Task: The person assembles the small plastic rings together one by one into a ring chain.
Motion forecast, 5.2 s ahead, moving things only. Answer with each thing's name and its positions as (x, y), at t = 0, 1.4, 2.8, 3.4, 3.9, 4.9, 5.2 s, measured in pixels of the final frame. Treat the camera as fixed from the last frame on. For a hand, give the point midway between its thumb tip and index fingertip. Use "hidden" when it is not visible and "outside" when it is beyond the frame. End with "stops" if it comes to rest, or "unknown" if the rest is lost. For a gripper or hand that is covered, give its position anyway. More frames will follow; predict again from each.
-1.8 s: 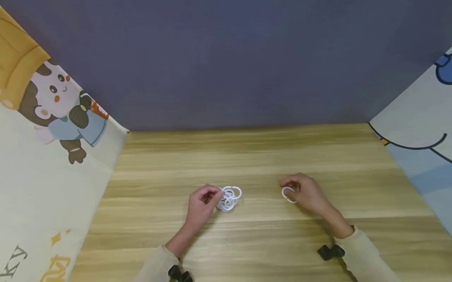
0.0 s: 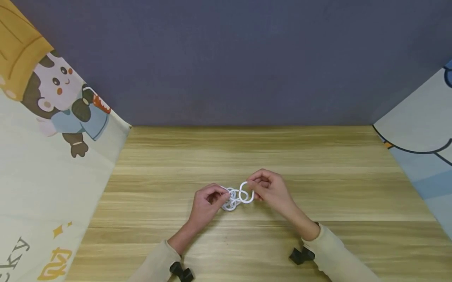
white plastic ring: (239, 195) (242, 189) (256, 188) (265, 187) (267, 187) (274, 188) (276, 183)
white plastic ring: (246, 192) (254, 181) (266, 180) (273, 178) (278, 178) (290, 181) (290, 177)
left hand: (231, 196) (232, 192) (217, 183) (217, 190) (213, 193) (198, 188) (202, 191)
right hand: (250, 184) (259, 178) (274, 177) (281, 176) (286, 175) (299, 178) (299, 174)

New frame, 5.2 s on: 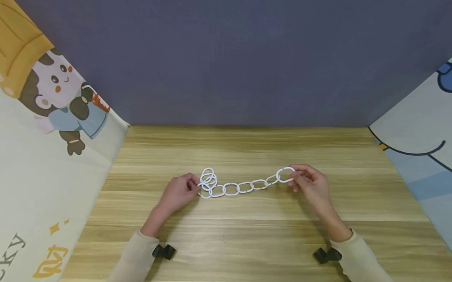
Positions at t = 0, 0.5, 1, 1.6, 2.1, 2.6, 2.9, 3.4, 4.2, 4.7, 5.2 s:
white plastic ring chain: (230, 188) (232, 188) (232, 188) (232, 178) (235, 182) (235, 181) (236, 181) (234, 180) (233, 177) (235, 172) (237, 172)
white plastic ring: (272, 180) (273, 182) (273, 182) (278, 179) (279, 181) (279, 182) (276, 182) (276, 180) (282, 174) (283, 172) (283, 171)
white plastic ring: (285, 175) (286, 175) (286, 176) (293, 176) (294, 177) (292, 178) (290, 177) (291, 176) (298, 170) (299, 169) (298, 173)
left hand: (199, 189) (204, 173) (205, 173) (177, 168) (179, 175) (184, 170) (193, 172) (188, 170) (168, 161) (167, 166) (171, 170)
right hand: (294, 172) (294, 172) (295, 172) (301, 174) (302, 174) (301, 175) (300, 174) (300, 172) (306, 168) (308, 168) (309, 172)

